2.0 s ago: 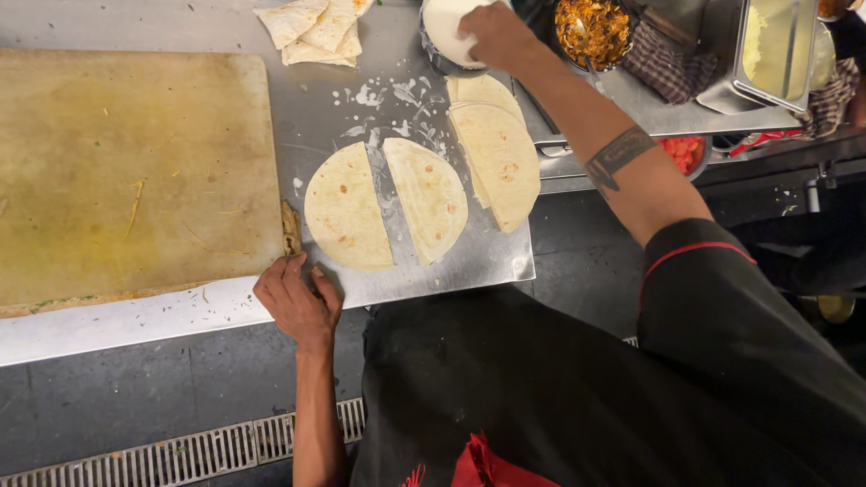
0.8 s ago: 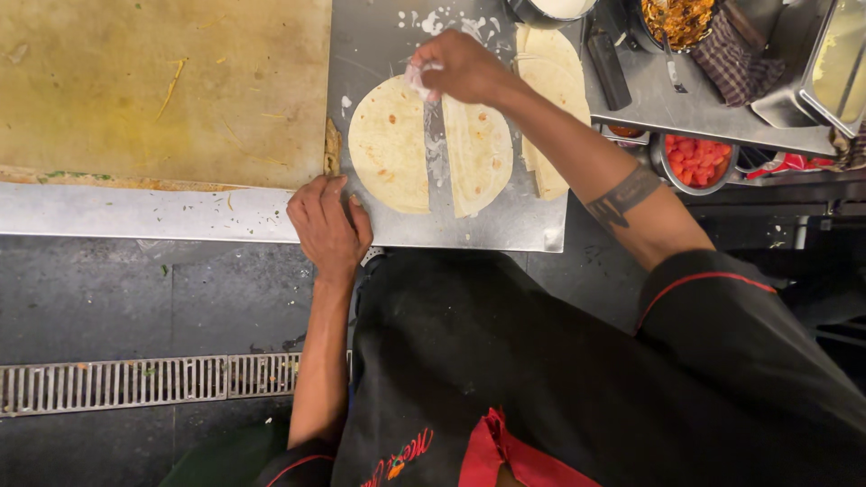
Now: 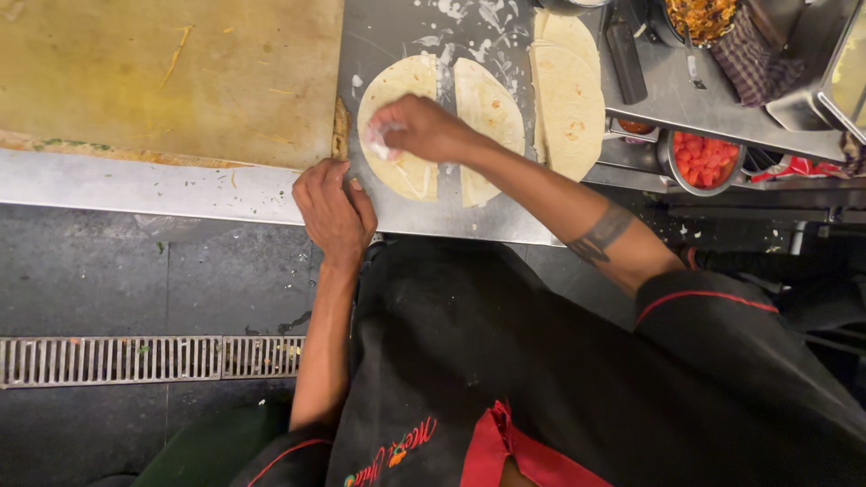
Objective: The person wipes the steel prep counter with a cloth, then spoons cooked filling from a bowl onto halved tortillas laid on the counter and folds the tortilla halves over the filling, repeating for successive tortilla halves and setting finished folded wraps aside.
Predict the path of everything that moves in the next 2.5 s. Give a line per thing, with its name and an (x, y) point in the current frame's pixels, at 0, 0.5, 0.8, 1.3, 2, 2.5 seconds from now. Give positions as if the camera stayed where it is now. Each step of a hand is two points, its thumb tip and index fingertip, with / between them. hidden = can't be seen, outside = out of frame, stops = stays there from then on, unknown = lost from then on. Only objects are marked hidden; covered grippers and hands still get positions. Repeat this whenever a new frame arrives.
left hand: (354, 181)/(343, 161) (357, 183)/(349, 163) (364, 179)/(357, 158) (385, 185)/(354, 153) (389, 173)/(361, 152) (389, 161)/(361, 140)
right hand: (381, 137)/(372, 139) (414, 53)/(404, 51) (412, 53)/(403, 53) (409, 172)/(396, 166) (440, 56)/(430, 57) (434, 47)/(430, 56)

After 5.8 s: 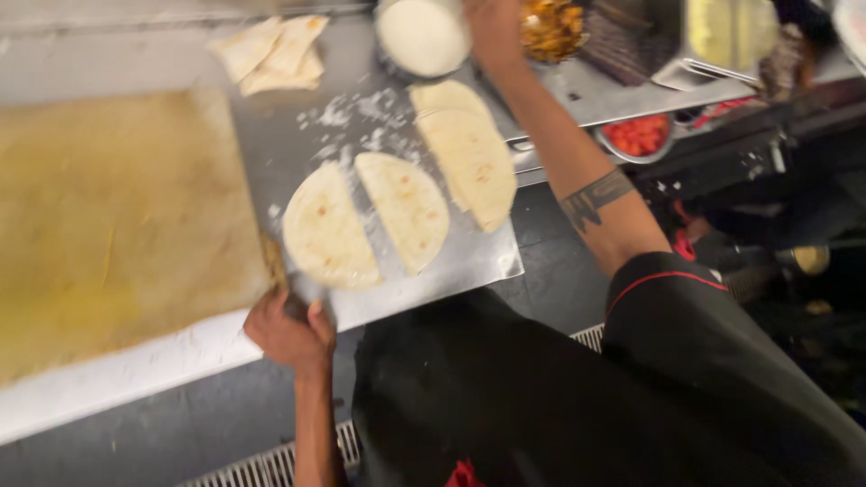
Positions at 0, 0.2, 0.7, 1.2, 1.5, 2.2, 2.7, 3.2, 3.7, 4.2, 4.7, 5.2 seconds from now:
metal spoon: hidden hidden outside (613, 7) (624, 16) (614, 39) (612, 46) (478, 187) (462, 197) stops
left hand: (316, 299)/(284, 289) (310, 291)/(276, 285) (526, 107)/(514, 77) (555, 22)/(532, 10) (556, 38)/(526, 15) (496, 137)/(475, 100) (452, 160)/(433, 126) (423, 204)/(412, 172) (428, 219)/(413, 186) (437, 195)/(414, 174) (437, 211)/(407, 179) (441, 218)/(417, 183)

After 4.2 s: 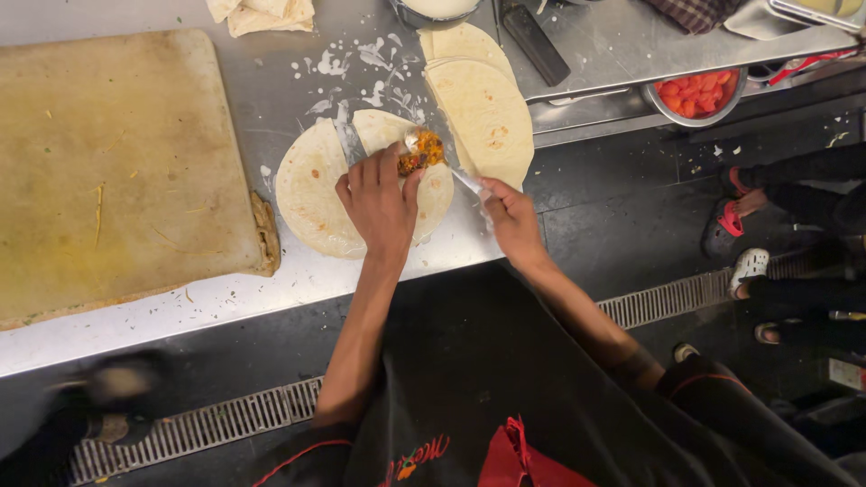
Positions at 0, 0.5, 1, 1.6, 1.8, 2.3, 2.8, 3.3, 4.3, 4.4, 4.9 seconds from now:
metal spoon: (452, 169) (447, 174) (446, 179) (442, 168) (441, 173) (463, 155) outside outside outside outside (579, 30)
left hand: (423, 171)/(397, 146) (422, 187)/(389, 151) (427, 195)/(399, 156) (430, 199)/(417, 170) (424, 197)/(407, 169) (412, 174)/(391, 146) (554, 3)/outside outside outside outside (461, 120)/(451, 74)
right hand: (488, 199)/(473, 182) (487, 204)/(472, 182) (493, 212)/(475, 189) (483, 200)/(472, 182) (485, 202)/(472, 182) (512, 195)/(497, 175) outside outside (628, 1)/outside outside (611, 77)/(597, 66)

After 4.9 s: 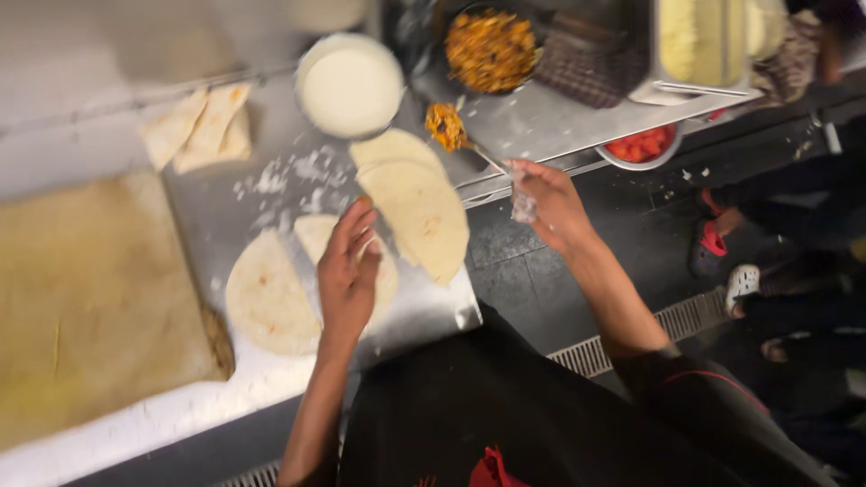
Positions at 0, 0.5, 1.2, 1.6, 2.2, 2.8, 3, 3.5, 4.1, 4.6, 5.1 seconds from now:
metal spoon: (475, 147) (316, 306) (268, 341) (261, 344) (323, 296) (502, 74) (498, 86) (489, 120) hidden hidden hidden
tortilla half: (325, 243) (325, 243) (325, 243) (325, 243) (325, 243) (325, 243) (325, 243) (350, 281) (346, 312) (352, 311) (355, 307)
left hand: (372, 245)/(357, 206) (237, 385)/(211, 362) (265, 361)/(229, 338) (265, 364)/(230, 340) (274, 325)/(206, 311) (277, 330)/(223, 317) (274, 355)/(221, 347) (276, 373)/(231, 362) (339, 366)/(330, 341) (344, 370)/(340, 348) (364, 376)/(340, 345)
right hand: (517, 179)/(502, 170) (374, 306)/(357, 299) (335, 348)/(307, 338) (329, 349)/(298, 335) (386, 320)/(368, 301) (525, 95)/(515, 83) (507, 121)/(514, 93) (308, 242)/(313, 231) (370, 337)/(351, 331) (375, 348)/(350, 340) (385, 342)/(359, 332)

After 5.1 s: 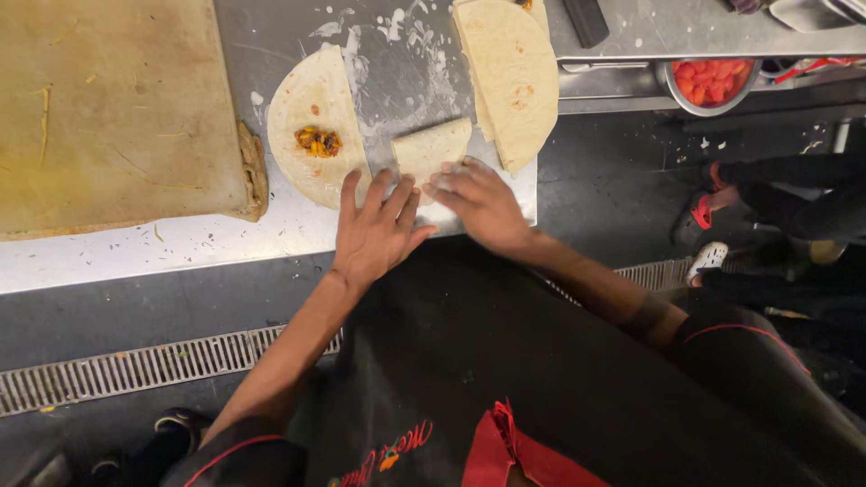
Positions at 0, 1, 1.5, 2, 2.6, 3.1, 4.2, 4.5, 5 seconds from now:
left hand: (432, 229)/(412, 190) (462, 202)/(452, 162) (468, 203)/(453, 159) (465, 200)/(452, 164) (468, 200)/(457, 161) (454, 215)/(426, 175) (438, 216)/(418, 181) (447, 215)/(417, 176) (433, 224)/(407, 185)
right hand: (457, 200)/(434, 182) (491, 153)/(465, 138) (496, 153)/(466, 136) (483, 164)/(457, 147) (490, 151)/(464, 130) (443, 159)/(414, 155) (432, 179)/(408, 151) (423, 180)/(400, 144) (429, 180)/(407, 168)

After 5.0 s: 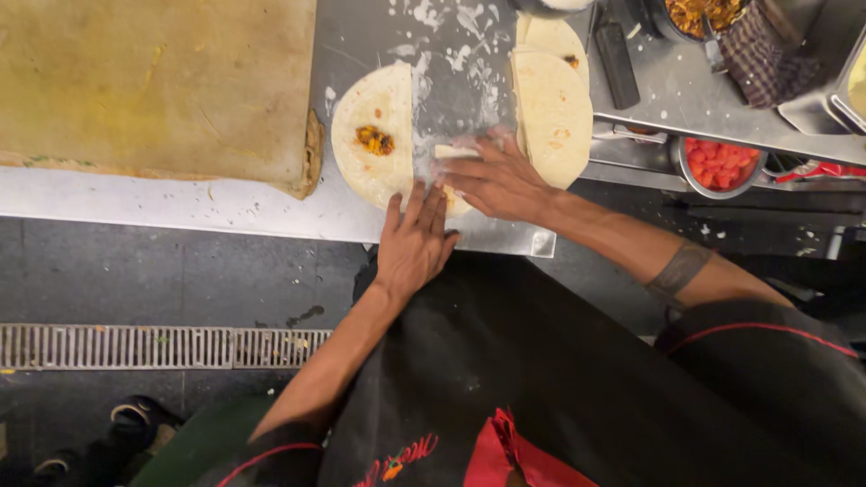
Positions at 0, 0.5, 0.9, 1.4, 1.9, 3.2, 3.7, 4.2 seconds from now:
tortilla half: (461, 176) (466, 169) (459, 180) (481, 176) (459, 147) (488, 119) (488, 122) (498, 133)
left hand: (457, 236)/(439, 195) (456, 252)/(440, 209) (443, 256)/(443, 215) (395, 218)/(377, 179) (444, 164)/(443, 148) (486, 150)/(483, 121) (489, 151)/(484, 122) (499, 160)/(489, 132)
right hand: (461, 195)/(443, 180) (475, 211)/(451, 195) (465, 201)/(449, 162) (489, 173)/(488, 145) (490, 173)/(489, 158) (541, 114)/(539, 103) (545, 108)/(552, 97) (524, 124)/(529, 101)

